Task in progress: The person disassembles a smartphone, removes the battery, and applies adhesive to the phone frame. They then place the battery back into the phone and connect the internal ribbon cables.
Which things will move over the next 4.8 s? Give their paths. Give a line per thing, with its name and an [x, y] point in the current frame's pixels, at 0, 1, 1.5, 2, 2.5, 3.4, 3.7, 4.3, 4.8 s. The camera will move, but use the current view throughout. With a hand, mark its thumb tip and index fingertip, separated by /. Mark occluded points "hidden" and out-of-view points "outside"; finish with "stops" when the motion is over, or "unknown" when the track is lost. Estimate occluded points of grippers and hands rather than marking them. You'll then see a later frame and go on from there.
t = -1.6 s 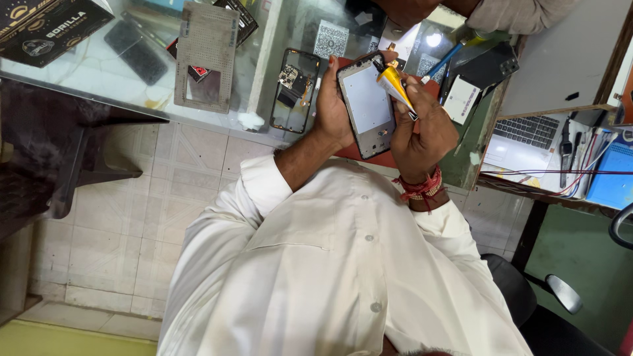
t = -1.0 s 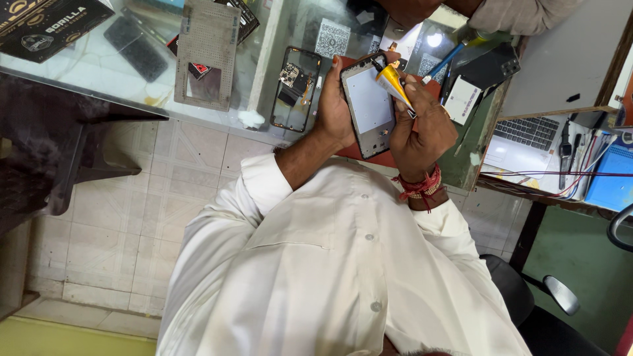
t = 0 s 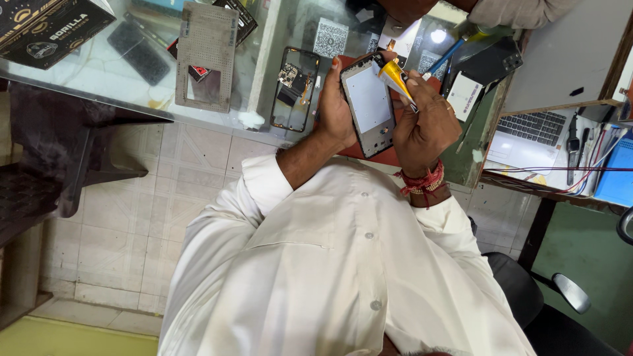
phone frame with white panel: [370, 106] [364, 100] [363, 95] [360, 93] [357, 89] [345, 84] [340, 83] [330, 88] [329, 87]
yellow glue tube: [397, 81] [389, 81] [386, 84] [386, 92] [385, 97] [384, 108] [385, 110] [401, 102] [386, 102]
left hand: [333, 58]/[391, 54] [329, 64]/[374, 54] [326, 65]/[371, 46] [318, 66]/[367, 44] [312, 65]/[362, 38] [298, 60]/[341, 32] [291, 60]/[334, 31] [276, 62]/[321, 36] [274, 67]/[318, 37]
right hand: [407, 91]/[412, 80] [398, 95]/[404, 81] [395, 99]/[402, 86] [396, 105]/[401, 93] [394, 111]/[399, 99] [394, 119]/[395, 107] [397, 122]/[399, 109] [409, 109]/[413, 98] [392, 108]/[397, 96]

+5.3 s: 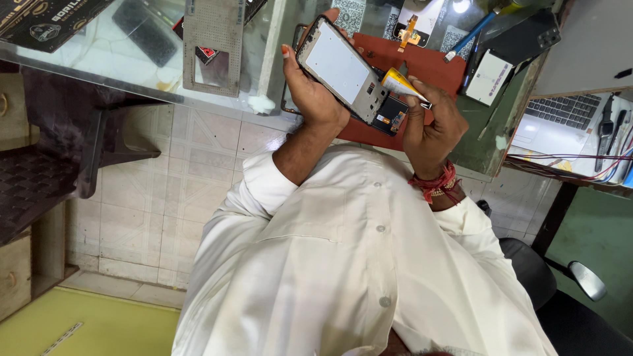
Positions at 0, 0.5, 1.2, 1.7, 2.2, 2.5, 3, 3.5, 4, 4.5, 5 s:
left hand: [284, 47]/[331, 13] [285, 46]/[331, 11] [284, 45]/[331, 11] [283, 44]/[329, 11] [282, 44]/[329, 10] [283, 43]/[326, 15] [280, 46]/[323, 17] [281, 47]/[321, 19] stops

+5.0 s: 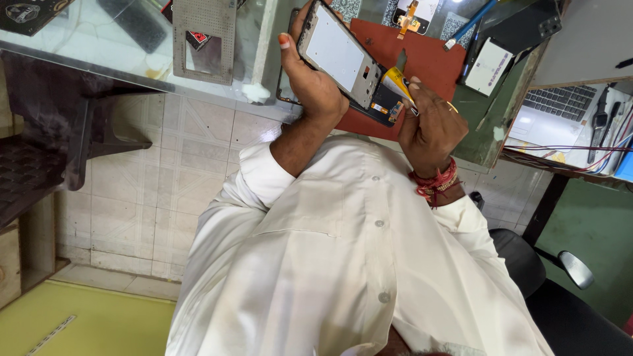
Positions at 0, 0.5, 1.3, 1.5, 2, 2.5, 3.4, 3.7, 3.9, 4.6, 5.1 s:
phone frame with white panel: [338, 53] [338, 51] [337, 51] [337, 50] [304, 51] [181, 76] [167, 65] [164, 53] [179, 54] [232, 70] [222, 75]
yellow glue tube: [399, 86] [402, 87] [403, 90] [404, 90] [480, 90] hidden hidden [485, 50] [459, 46] [477, 2] hidden
left hand: [280, 38]/[321, 9] [279, 38]/[317, 6] [278, 39]/[315, 6] [277, 38]/[314, 6] [231, 39]/[280, 1] [105, 87]/[127, 25] [80, 78]/[103, 14] [74, 63]/outside [92, 69]/[109, 1] [157, 71]/[189, 19] [149, 77]/[187, 34]
right hand: [412, 97]/[415, 85] [413, 99]/[418, 87] [413, 100]/[419, 88] [414, 99]/[419, 88] [492, 94]/[490, 83] [566, 50]/[556, 44] [469, 68]/[494, 56] [460, 62]/[494, 50] [439, 60]/[466, 47] [456, 21]/[490, 1] [455, 18]/[469, 22]

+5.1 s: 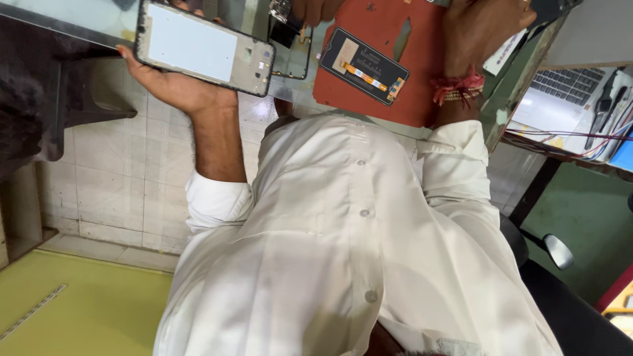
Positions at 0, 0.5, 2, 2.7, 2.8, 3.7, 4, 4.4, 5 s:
phone frame with white panel: [204, 48] [201, 45] [268, 29] [315, 30] [318, 31] [325, 30] [311, 26] [308, 27] [316, 30]
black phone display with orange ribbon cable: [364, 66] [364, 66] [439, 81] [445, 46] [434, 39] [442, 62] [489, 63] [514, 66] [536, 76]
left hand: [119, 50]/outside [118, 47]/[155, 6] [178, 10]/outside [251, 11]/outside [257, 12]/outside [267, 16]/outside [245, 22]/outside outside outside

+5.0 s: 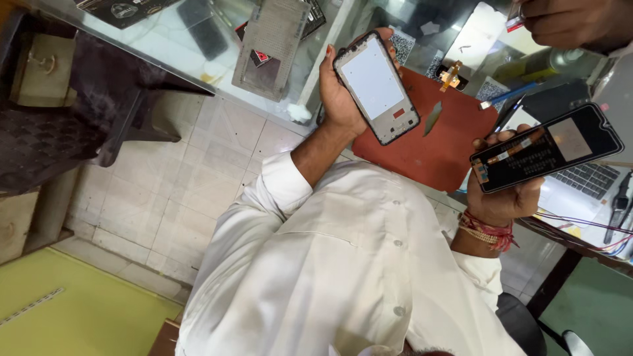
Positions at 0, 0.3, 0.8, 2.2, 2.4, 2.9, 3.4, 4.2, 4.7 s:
phone frame with white panel: [376, 87] [384, 95] [385, 105] [397, 95] [400, 97] [401, 98] [413, 104] [416, 103] [432, 110]
black phone display with orange ribbon cable: [546, 148] [544, 147] [542, 149] [502, 131] [470, 134] [451, 132] [445, 132] [447, 135] [466, 138]
left hand: [329, 47]/[385, 37] [340, 44]/[398, 36] [347, 48]/[415, 52] [361, 63]/[403, 48] [366, 68]/[408, 55] [370, 75]/[411, 60] [387, 83]/[428, 67] [391, 84]/[430, 66] [416, 92]/[451, 70]
right hand: [541, 183]/[523, 133] [540, 182]/[521, 130] [540, 183]/[520, 133] [490, 163]/[491, 115] [454, 164]/[472, 121] [429, 162]/[460, 123] [425, 161]/[458, 123] [425, 163]/[458, 127] [451, 165]/[465, 126]

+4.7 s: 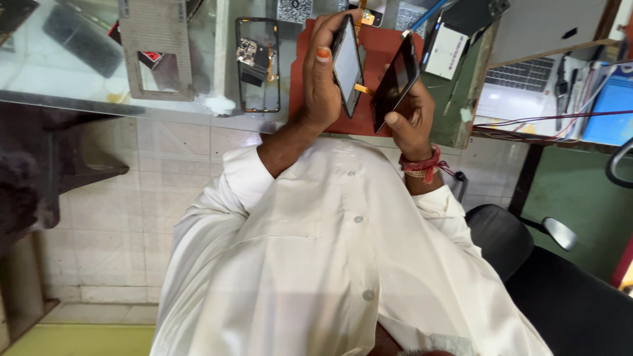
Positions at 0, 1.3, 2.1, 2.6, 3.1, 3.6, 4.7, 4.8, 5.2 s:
phone frame with white panel: [346, 65] [365, 83] [360, 82] [360, 81] [359, 79] [329, 68] [345, 45] stops
black phone display with orange ribbon cable: [396, 83] [384, 83] [368, 87] [367, 86] [368, 84] [331, 69] [347, 47] stops
left hand: [319, 52]/[352, 13] [368, 84]/[364, 35] [354, 69]/[358, 58] [352, 70]/[357, 58] [346, 66]/[355, 52] [270, 35]/[328, 32] [290, 1]/[332, 13] outside/[333, 13] outside/[330, 14]
right hand: [388, 117]/[392, 70] [378, 117]/[385, 67] [365, 112]/[376, 63] [362, 115]/[373, 62] [359, 113]/[373, 58] [422, 74]/[410, 50] [375, 65]/[364, 62] [372, 65]/[361, 63] [371, 66]/[360, 66]

